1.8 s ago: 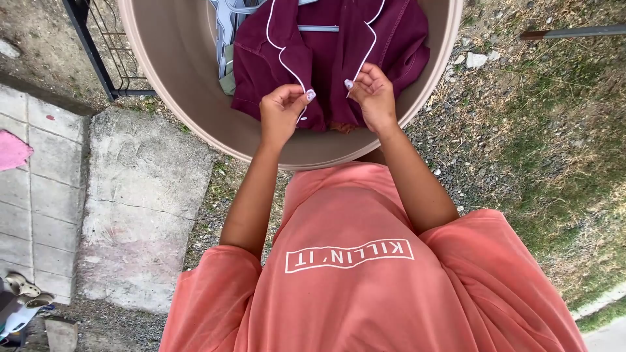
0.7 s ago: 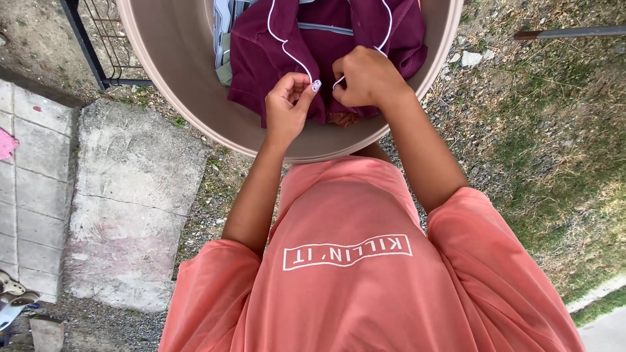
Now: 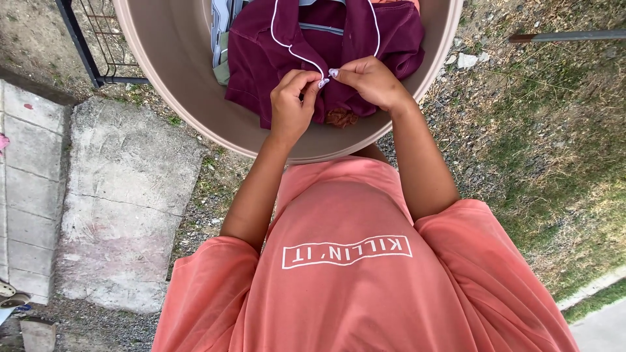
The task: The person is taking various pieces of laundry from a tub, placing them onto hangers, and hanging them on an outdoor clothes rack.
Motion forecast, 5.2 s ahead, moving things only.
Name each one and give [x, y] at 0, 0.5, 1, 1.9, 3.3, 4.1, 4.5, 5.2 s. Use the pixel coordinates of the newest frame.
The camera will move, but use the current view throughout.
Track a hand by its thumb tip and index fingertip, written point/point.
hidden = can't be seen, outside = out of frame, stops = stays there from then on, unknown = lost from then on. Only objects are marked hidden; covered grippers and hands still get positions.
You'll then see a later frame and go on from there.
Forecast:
maroon piped shirt on hanger: [325, 54] [324, 55] [323, 55] [327, 53] [330, 52] [324, 57] [325, 76] outside
left hand: [317, 80]/[320, 77] [316, 80]/[320, 77] [315, 85]/[318, 85] [322, 88]/[325, 74] [317, 79]/[322, 68] [307, 102]/[306, 72] [278, 59]/[266, 33] outside
right hand: [334, 74]/[341, 88] [335, 69]/[352, 86] [336, 71]/[326, 80] [328, 91]/[320, 82] [331, 80]/[328, 72] [363, 23]/outside [377, 60]/[377, 49] outside

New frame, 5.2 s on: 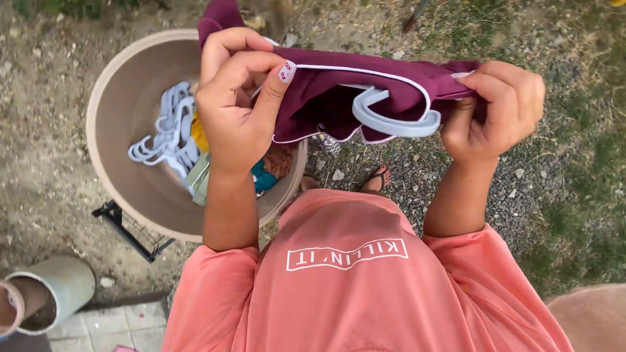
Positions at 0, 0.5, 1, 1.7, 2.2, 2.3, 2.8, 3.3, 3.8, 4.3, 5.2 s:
maroon piped shirt on hanger: [342, 93] outside outside outside outside outside outside outside outside outside outside
left hand: [286, 64]/[285, 65] outside outside outside outside outside outside outside outside outside outside
right hand: [474, 84]/[465, 79] outside outside outside outside outside outside outside outside outside outside

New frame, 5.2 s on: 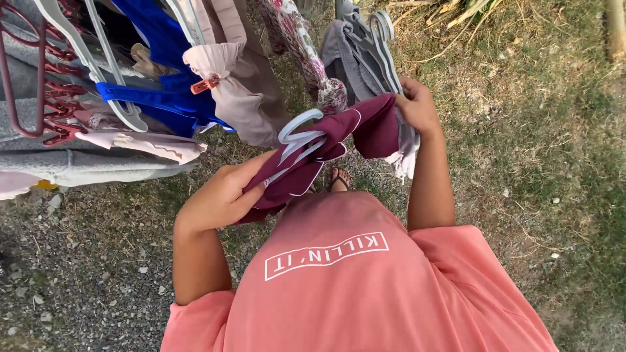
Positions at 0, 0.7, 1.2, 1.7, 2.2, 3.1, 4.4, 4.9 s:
maroon piped shirt on hanger: [318, 152] [362, 85] [349, 64] stops
lavender-gray shorts on gray hangers: [372, 78] [439, 129] [431, 127] [444, 136] [433, 190] [254, 193] [296, 96] [292, 20]
floral garment on hanger: [305, 57] [305, 57] [305, 57] [293, 74] [278, 116] [256, 131] [260, 145] [272, 48]
left hand: [260, 181]/[285, 147] [342, 4]/outside outside [266, 28]/outside [252, 121]/[263, 78] [220, 173]/[224, 142] [275, 89]/[268, 65] outside
right hand: [387, 97]/[384, 83] [457, 136]/[462, 123] [455, 143]/[462, 127] [471, 161]/[475, 144] [474, 227]/[464, 192] [307, 173]/[289, 155] [325, 64]/[349, 1] [332, 16]/outside

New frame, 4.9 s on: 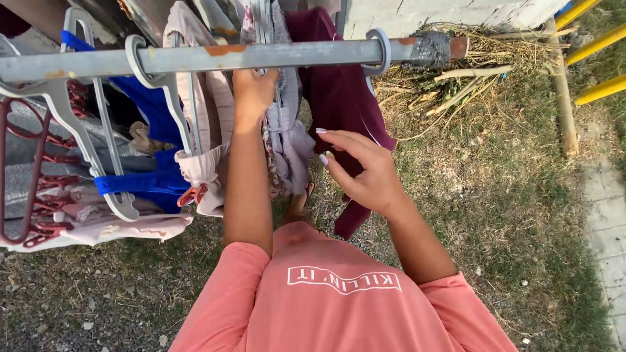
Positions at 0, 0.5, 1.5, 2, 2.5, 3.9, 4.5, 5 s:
lavender-gray shorts on gray hangers: [291, 127] [291, 13] outside outside outside [295, 10] [295, 10] hidden
floral garment on hanger: [269, 147] outside outside outside outside outside [237, 27] hidden
left hand: [273, 68]/[269, 48] outside outside outside outside outside [234, 33]/[225, 9] [124, 240]/[106, 237]
right hand: [327, 157]/[321, 135] outside outside outside outside outside [361, 60]/[342, 41] [264, 214]/[245, 200]

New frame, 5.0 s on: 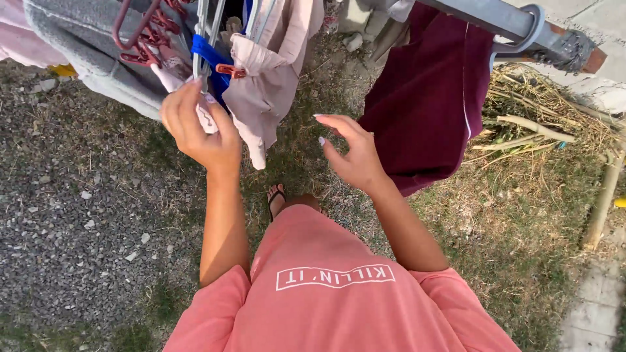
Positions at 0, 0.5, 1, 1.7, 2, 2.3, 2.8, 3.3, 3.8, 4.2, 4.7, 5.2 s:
pale pink shorts on hanger with red peg: [269, 73] [287, 71] [296, 78] [302, 99] [292, 108] [331, 117] [322, 114] [333, 118] [330, 117] [330, 116] [325, 112] [318, 101]
blue tank top on hanger: [215, 64] [261, 47] [252, 49] [216, 42] stops
left hand: [208, 96]/[201, 83] [193, 59]/[174, 25] [196, 49]/[189, 18] [269, 78]/[285, 100] [282, 92]/[290, 107] [275, 98]/[277, 107] [268, 112]/[263, 113] [277, 32]/[269, 25] [309, 6]/outside [288, 12]/outside [274, 14]/[279, 4] [353, 44]/[364, 13]
right hand: [325, 140]/[319, 117] [250, 55]/[277, 26] [243, 109]/[284, 83] [281, 165]/[278, 159] [285, 166]/[284, 160] [358, 158]/[356, 149] [353, 162]/[350, 152] [342, 178]/[339, 160] [343, 180]/[340, 163] [340, 177]/[339, 163] [337, 179]/[334, 168] [384, 157]/[372, 143]

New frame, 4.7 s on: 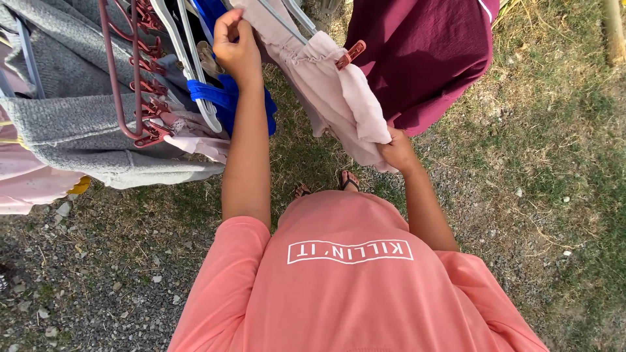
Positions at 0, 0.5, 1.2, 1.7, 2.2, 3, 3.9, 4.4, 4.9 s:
maroon piped shirt on hanger: [425, 57] [425, 57] [434, 55] [434, 115] stops
pale pink shorts on hanger with red peg: [331, 86] [328, 80] [375, 79] [400, 75] stops
blue tank top on hanger: [217, 83] [217, 83] [217, 83] [217, 83] [246, 81] [304, 69] stops
red clip hanger with small garments: [142, 83] [142, 83] [142, 83] [142, 83] [142, 83] [142, 83] [177, 105] [170, 94] [205, 78]
left hand: [240, 24]/[240, 11] [343, 2]/outside outside [301, 26]/[298, 2] [215, 74]/[205, 30] [206, 126]/[165, 161] [182, 209]/[182, 201] [176, 220]/[175, 203] [155, 192]/[159, 177]
right hand: [377, 140]/[368, 132] [433, 93]/[418, 86] [483, 18]/[481, 42] [464, 38]/[476, 12] [386, 55]/[392, 29] [353, 116]/[340, 123] [190, 173]/[176, 155] [174, 125]/[169, 123] [187, 93]/[175, 79]

